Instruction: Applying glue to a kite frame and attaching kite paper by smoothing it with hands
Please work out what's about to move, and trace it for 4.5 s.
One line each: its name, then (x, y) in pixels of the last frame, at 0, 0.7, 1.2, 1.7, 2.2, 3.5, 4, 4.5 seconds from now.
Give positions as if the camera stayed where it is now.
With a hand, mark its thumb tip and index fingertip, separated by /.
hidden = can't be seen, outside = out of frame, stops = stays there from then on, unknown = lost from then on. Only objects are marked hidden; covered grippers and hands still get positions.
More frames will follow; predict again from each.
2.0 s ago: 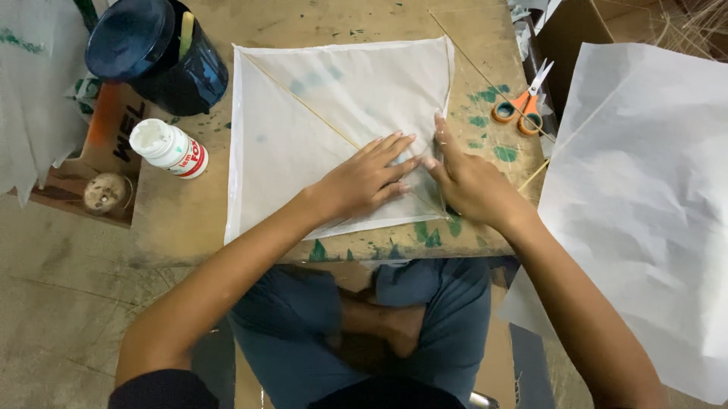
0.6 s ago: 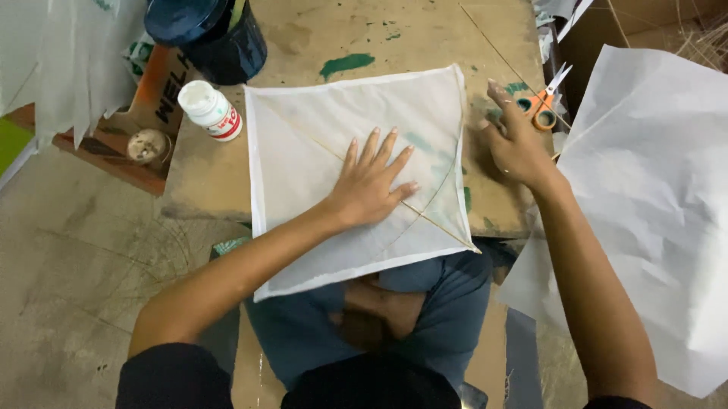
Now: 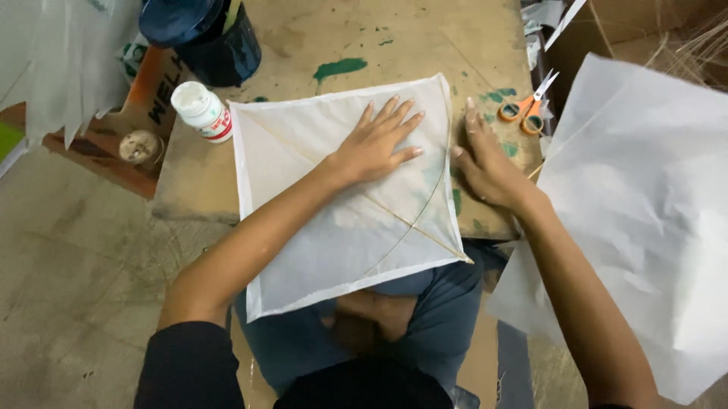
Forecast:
left hand: (420, 151)/(421, 117) (424, 138)/(423, 112) (405, 126)/(422, 103) (403, 133)/(422, 113) (407, 134)/(418, 111) (419, 134)/(424, 110) stops
right hand: (454, 151)/(466, 106) (438, 162)/(446, 119) (433, 170)/(435, 123) (462, 145)/(486, 88) (455, 152)/(456, 105) (443, 123)/(454, 98) (443, 121)/(459, 92) (446, 117)/(474, 76)

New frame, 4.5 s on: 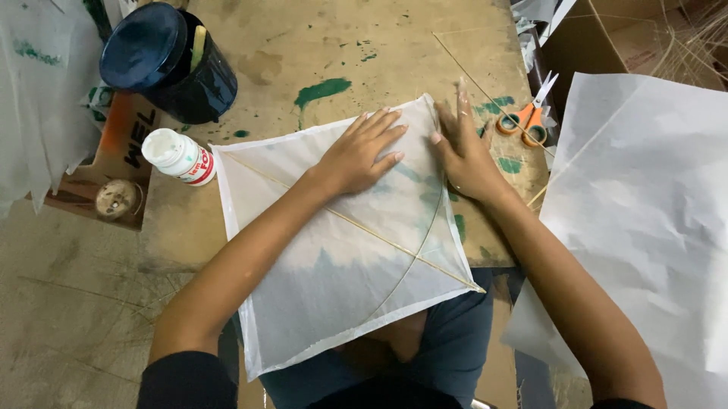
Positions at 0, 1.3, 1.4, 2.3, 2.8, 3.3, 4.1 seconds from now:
white paper kite with bamboo frame: (344, 227) (333, 236) stops
left hand: (401, 154)/(407, 128) (398, 175)/(404, 145) (397, 176)/(403, 147) (395, 180)/(399, 147) stops
right hand: (433, 136)/(460, 89) (433, 138)/(437, 106) (435, 138)/(447, 96) (449, 131)/(457, 84) (446, 131)/(457, 81) (448, 124)/(454, 75) (457, 122)/(461, 82)

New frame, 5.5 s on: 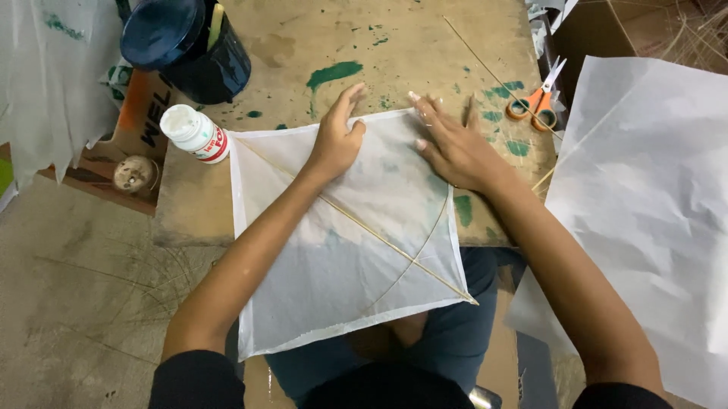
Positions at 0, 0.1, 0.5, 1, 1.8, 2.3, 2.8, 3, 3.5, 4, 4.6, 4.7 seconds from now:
left hand: (358, 124)/(363, 81) (360, 124)/(365, 87) (361, 124)/(367, 90) (361, 126)/(368, 92) (379, 135)/(386, 107) (397, 144)/(401, 106) (401, 148)/(404, 122) (402, 148)/(406, 121) (394, 147)/(392, 111) (375, 133)/(381, 111) (352, 261)/(356, 212) (345, 247)/(347, 203)
right hand: (418, 144)/(413, 102) (436, 119)/(435, 79) (456, 123)/(463, 76) (452, 99)/(470, 57) (454, 84)/(472, 54) (443, 75)/(460, 37) (444, 74)/(448, 52) (444, 78)/(446, 48) (408, 127)/(415, 84) (405, 130)/(414, 83) (418, 132)/(415, 95) (409, 193)/(393, 156)

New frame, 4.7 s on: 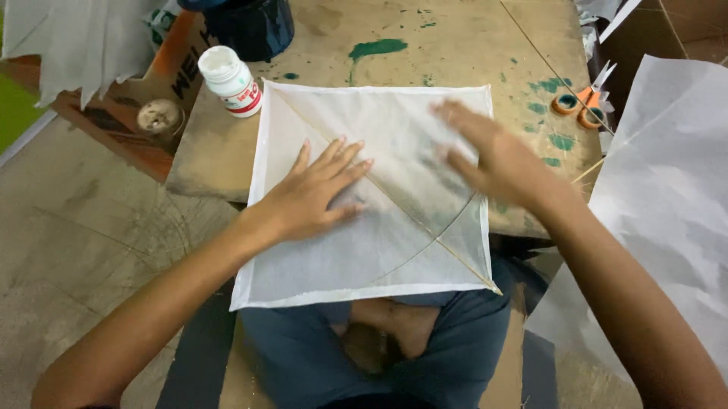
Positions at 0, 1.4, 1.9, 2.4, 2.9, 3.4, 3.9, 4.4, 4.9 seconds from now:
white paper kite with bamboo frame: (372, 191) (417, 98) outside outside outside outside hidden hidden hidden
left hand: (365, 208)/(371, 165) (263, 92)/(296, 30) outside outside outside unknown
right hand: (444, 153)/(432, 111) (558, 131)/outside outside (326, 74)/outside outside outside unknown

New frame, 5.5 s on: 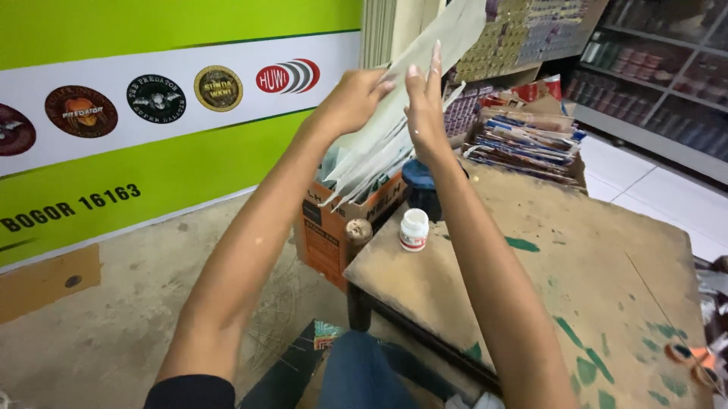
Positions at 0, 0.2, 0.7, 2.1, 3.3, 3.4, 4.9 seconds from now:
white paper kite with bamboo frame: (404, 77) (396, 91) (377, 113) hidden hidden hidden hidden
left hand: (389, 84)/(390, 87) (385, 90)/(381, 105) (368, 131)/(354, 113) (355, 146)/(351, 115) unknown
right hand: (413, 68)/(436, 44) (415, 62)/(434, 51) (405, 79)/(420, 58) (379, 93)/(389, 75) (370, 108)/(389, 84) (370, 108)/(389, 85) (393, 120)/(409, 99)

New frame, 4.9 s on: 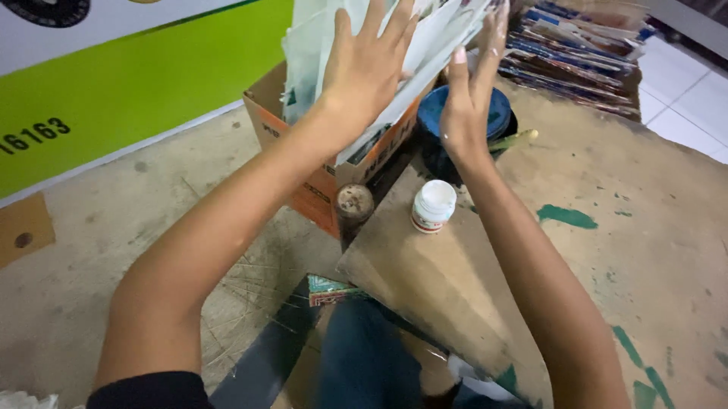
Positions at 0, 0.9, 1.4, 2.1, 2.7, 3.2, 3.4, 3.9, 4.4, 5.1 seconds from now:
left hand: (403, 60)/(411, 3) (339, 88)/(346, 52) (300, 32)/outside (307, 81)/(328, 63) (362, 33)/(371, 28) (367, 10)/(365, 8) (372, 16)/(366, 17) (351, 58)/(352, 57) (344, 84)/(345, 80) (323, 75)/(324, 67)
right hand: (460, 52)/(497, 10) (424, 68)/(468, 11) (431, 68)/(461, 18) (453, 55)/(470, 14) (462, 51)/(481, 6) (451, 61)/(469, 16) (447, 68)/(468, 20) stops

